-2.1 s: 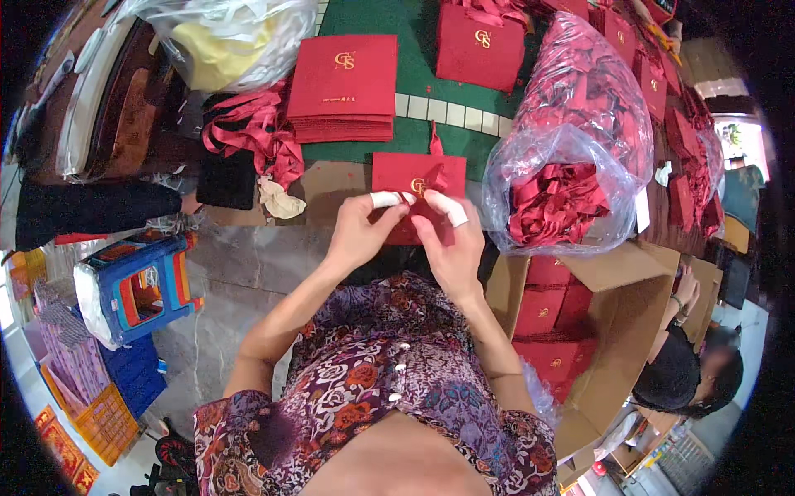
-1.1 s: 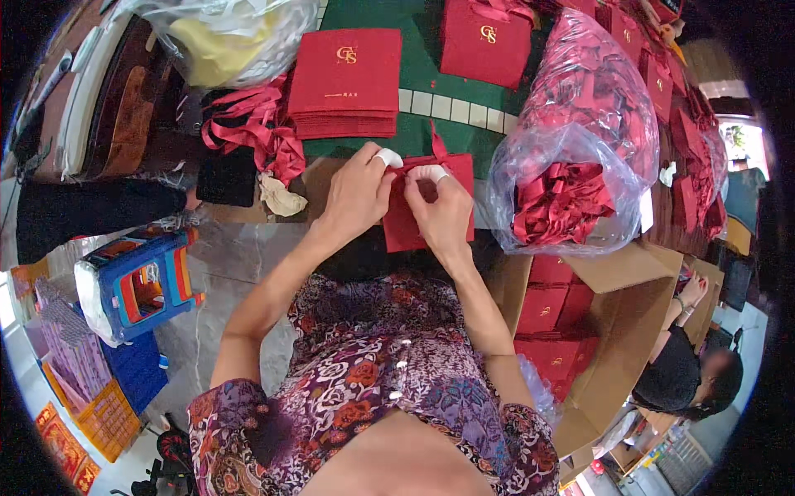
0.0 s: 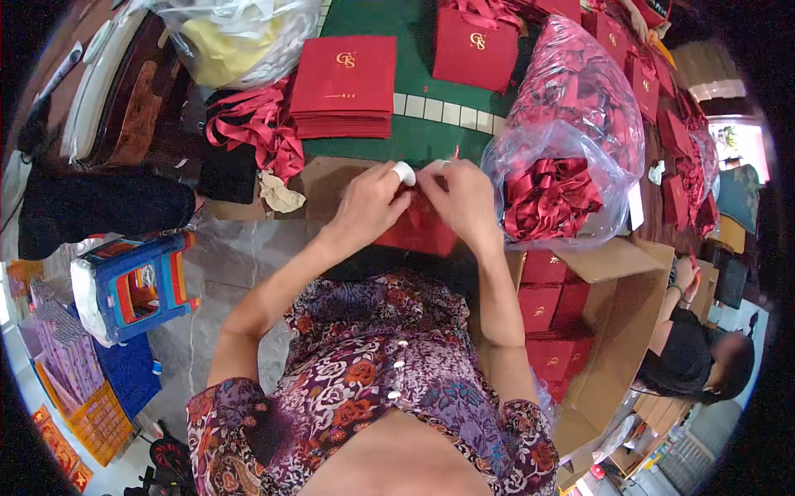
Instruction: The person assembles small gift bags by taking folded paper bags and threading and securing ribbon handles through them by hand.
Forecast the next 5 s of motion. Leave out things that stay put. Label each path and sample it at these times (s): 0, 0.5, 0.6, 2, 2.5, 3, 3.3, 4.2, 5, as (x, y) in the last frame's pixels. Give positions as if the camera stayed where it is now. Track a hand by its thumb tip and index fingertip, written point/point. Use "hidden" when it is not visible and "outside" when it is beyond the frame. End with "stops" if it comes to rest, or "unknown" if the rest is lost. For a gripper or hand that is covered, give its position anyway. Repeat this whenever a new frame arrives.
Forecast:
red paper gift bag with gold logo: (421, 213) (415, 217) (414, 216) (417, 207) (415, 217) (375, 201) (378, 177) (396, 209) (400, 206)
red satin ribbon handle: (422, 205) (422, 200) (421, 199) (421, 213) (450, 186) (396, 143) (404, 131) (413, 142) (409, 142)
red satin ribbon handle: hidden hidden hidden hidden hidden hidden hidden (520, 206) (504, 213)
left hand: (408, 196)/(403, 179) (408, 186)/(401, 176) (407, 183)/(401, 173) (425, 165)/(420, 166) (393, 210)/(400, 169) (348, 197)/(344, 160) (367, 199)/(369, 169) (395, 193)/(399, 166) (401, 189)/(401, 168)
right hand: (426, 176)/(428, 172) (416, 160)/(416, 165) (419, 152)/(419, 157) (435, 161)/(430, 157) (469, 131)/(463, 134) (447, 171)/(447, 157) (508, 215)/(514, 211) (516, 204)/(517, 192) (429, 190)/(432, 183)

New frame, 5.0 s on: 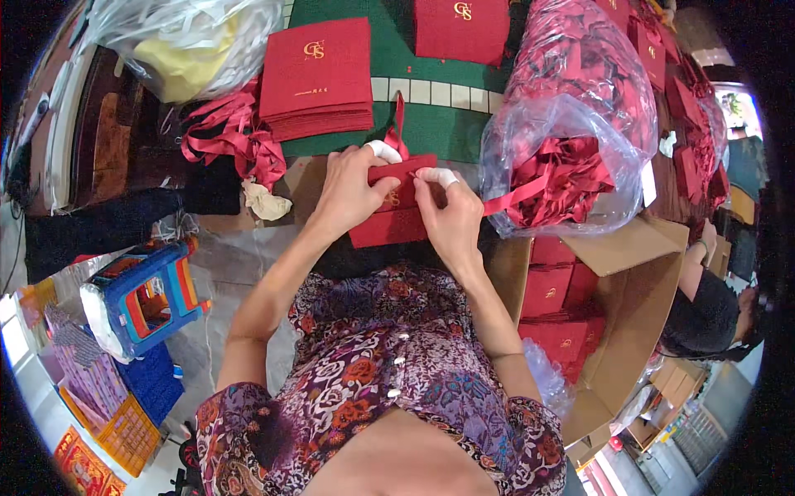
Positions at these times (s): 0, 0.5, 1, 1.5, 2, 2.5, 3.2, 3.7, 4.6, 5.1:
red paper gift bag with gold logo: (391, 202) (397, 203) (400, 200) (405, 203) (407, 199) (395, 206) (395, 190) (393, 187) stops
red satin ribbon handle: (396, 129) (399, 131) (395, 132) (398, 132) (408, 145) (400, 143) (396, 118) stops
red satin ribbon handle: (507, 200) (502, 206) (506, 202) (431, 194) (446, 218) (438, 215) (457, 204) (425, 152) (421, 181) (417, 150)
left hand: (394, 181)/(391, 158) (399, 184)/(403, 164) (402, 181)/(408, 165) (408, 185)/(409, 173) (410, 199)/(419, 191) (416, 199)/(411, 188) (415, 157)/(405, 148) (426, 219)/(436, 208) (412, 214)/(416, 214) (394, 200)/(408, 200)
right hand: (422, 180)/(426, 172) (422, 179)/(428, 174) (421, 174)/(428, 171) (440, 166)/(442, 159) (437, 185)/(431, 175) (422, 179)/(422, 175) (467, 221)/(471, 206) (423, 153)/(427, 145) (432, 135)/(433, 136) (407, 225)/(401, 212)

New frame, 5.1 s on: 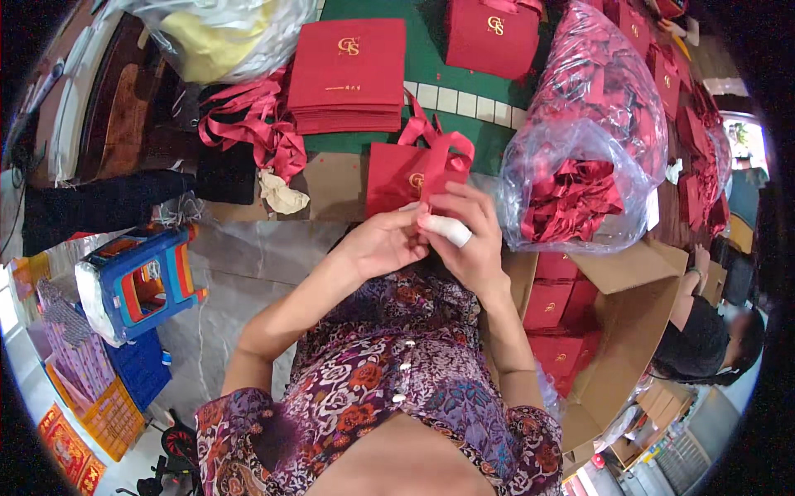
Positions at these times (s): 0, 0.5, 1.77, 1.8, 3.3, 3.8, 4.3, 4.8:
red paper gift bag with gold logo: (412, 186) (415, 195) (420, 206) (420, 206) (415, 210) (415, 213) (413, 208) (422, 213)
red satin ribbon handle: (441, 157) (437, 164) (419, 192) (419, 193) (426, 207) (424, 210) (425, 207) (437, 198)
left hand: (414, 205)/(426, 205) (386, 168)/(383, 143) (411, 187)/(406, 168) (411, 189)/(406, 171) (400, 190)/(399, 183) (397, 191)/(396, 185) (403, 184)/(403, 178) (414, 167)/(398, 152)
right hand: (424, 230)/(422, 217) (418, 183)/(423, 172) (429, 163)/(428, 152) (428, 164)/(428, 155) (418, 176)/(416, 169) (418, 169)/(419, 162) (414, 170)/(418, 170) (437, 131)/(432, 134)

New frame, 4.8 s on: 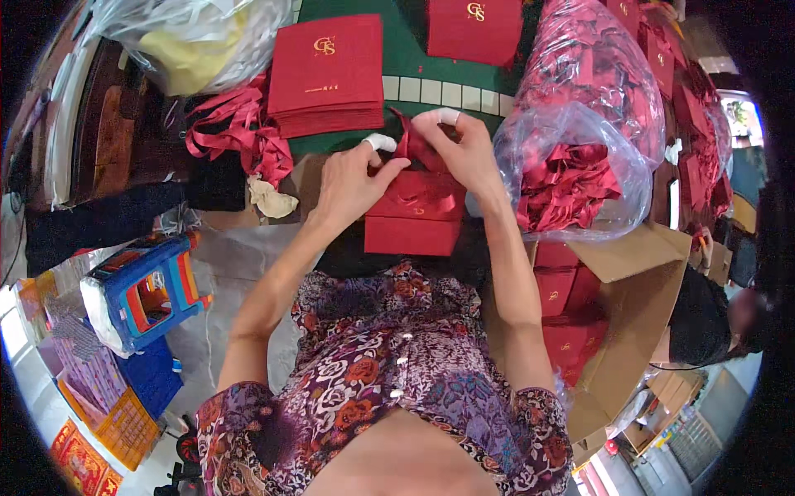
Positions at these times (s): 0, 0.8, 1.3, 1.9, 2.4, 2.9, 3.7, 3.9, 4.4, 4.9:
red paper gift bag with gold logo: (414, 208) (407, 206) (406, 207) (416, 197) (411, 214) (444, 98) (471, 32) stops
red paper gift bag with gold logo: (327, 61) (327, 61) (327, 61) (327, 61) (327, 61) (327, 61) (332, 63) (328, 71) (377, 141) (425, 181)
red satin ribbon handle: (404, 134) (408, 128) (406, 126) (419, 135) (421, 143) (464, 44) hidden hidden hidden hidden
red satin ribbon handle: (426, 193) (426, 193) (426, 198) (430, 186) (449, 115) (450, 52) outside stops
left hand: (402, 163)/(386, 149) (411, 153)/(397, 147) (417, 162)/(407, 154) (385, 169)/(370, 132) (390, 198)/(382, 160) (399, 63)/(395, 47) (365, 21)/(349, 8) (336, 44)/(316, 28) (374, 109)/(364, 100) (433, 142)/(422, 130)
right hand: (422, 125)/(419, 128) (441, 135)/(439, 127) (426, 139)/(419, 133) (447, 126)/(438, 126) (466, 80)/(458, 78) (461, 209)/(459, 196) (436, 219)/(431, 207) (424, 202)/(418, 188) (480, 207)/(480, 195) (526, 181)/(535, 181)

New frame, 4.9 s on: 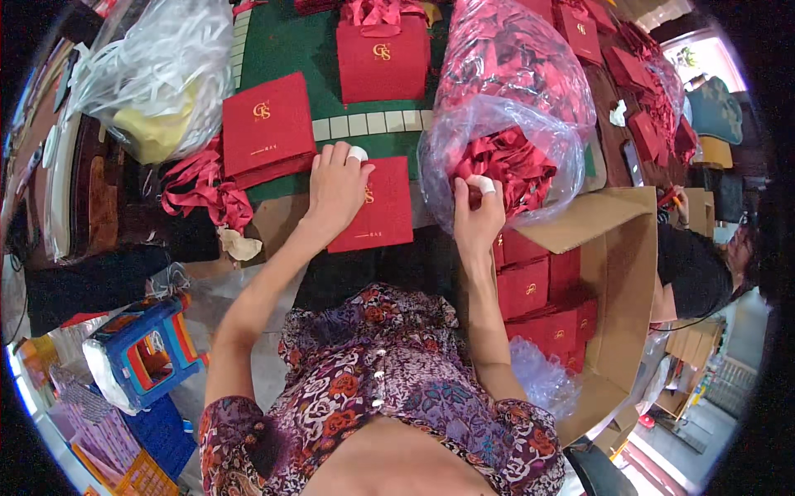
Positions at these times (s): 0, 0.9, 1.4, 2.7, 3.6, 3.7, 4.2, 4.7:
red paper gift bag with gold logo: (369, 205) (363, 203) (363, 203) (374, 226) (359, 228) (357, 227) (359, 227) (354, 215)
red satin ribbon handle: (473, 181) (366, 202) (388, 201) (460, 243) (419, 254) (418, 253) (397, 219) (400, 204)
left hand: (368, 169)/(357, 160) (359, 192)/(376, 193) (372, 202)/(375, 190) (369, 190)/(372, 180) (375, 210)/(377, 201) (374, 211)/(377, 203) (370, 205)/(367, 195) (362, 183)/(357, 167)
right hand: (461, 182)/(470, 179) (386, 229)/(383, 216) (391, 203)/(395, 199) (387, 190)/(393, 186) (393, 189)/(393, 185) (391, 194)/(390, 191) (382, 158)/(378, 160) (428, 228)/(434, 219)

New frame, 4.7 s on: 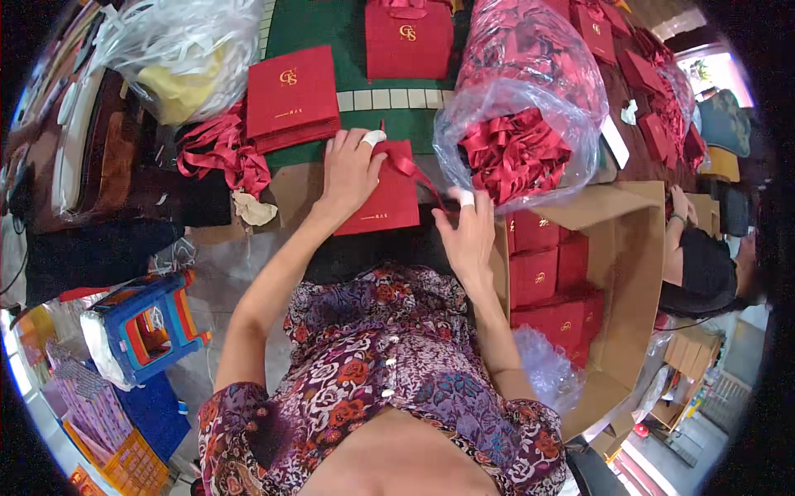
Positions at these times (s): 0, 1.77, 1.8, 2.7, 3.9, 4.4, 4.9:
red paper gift bag with gold logo: (374, 187) (384, 188) (384, 188) (384, 188) (391, 195) (406, 187) (395, 199)
red satin ribbon handle: (420, 179) (371, 187) (371, 188) (401, 194) (399, 145) (417, 150) (388, 190)
left hand: (384, 156)/(380, 141) (363, 201)/(369, 189) (364, 203)/(369, 191) (367, 204)/(364, 199) (358, 168)/(353, 159) (368, 167)/(366, 160) (382, 180)/(364, 173)
right hand: (446, 205)/(453, 196) (381, 241)/(373, 232) (381, 243)/(374, 234) (419, 222)/(418, 211) (389, 168)/(387, 160) (381, 169)/(386, 162) (393, 172)/(387, 156)

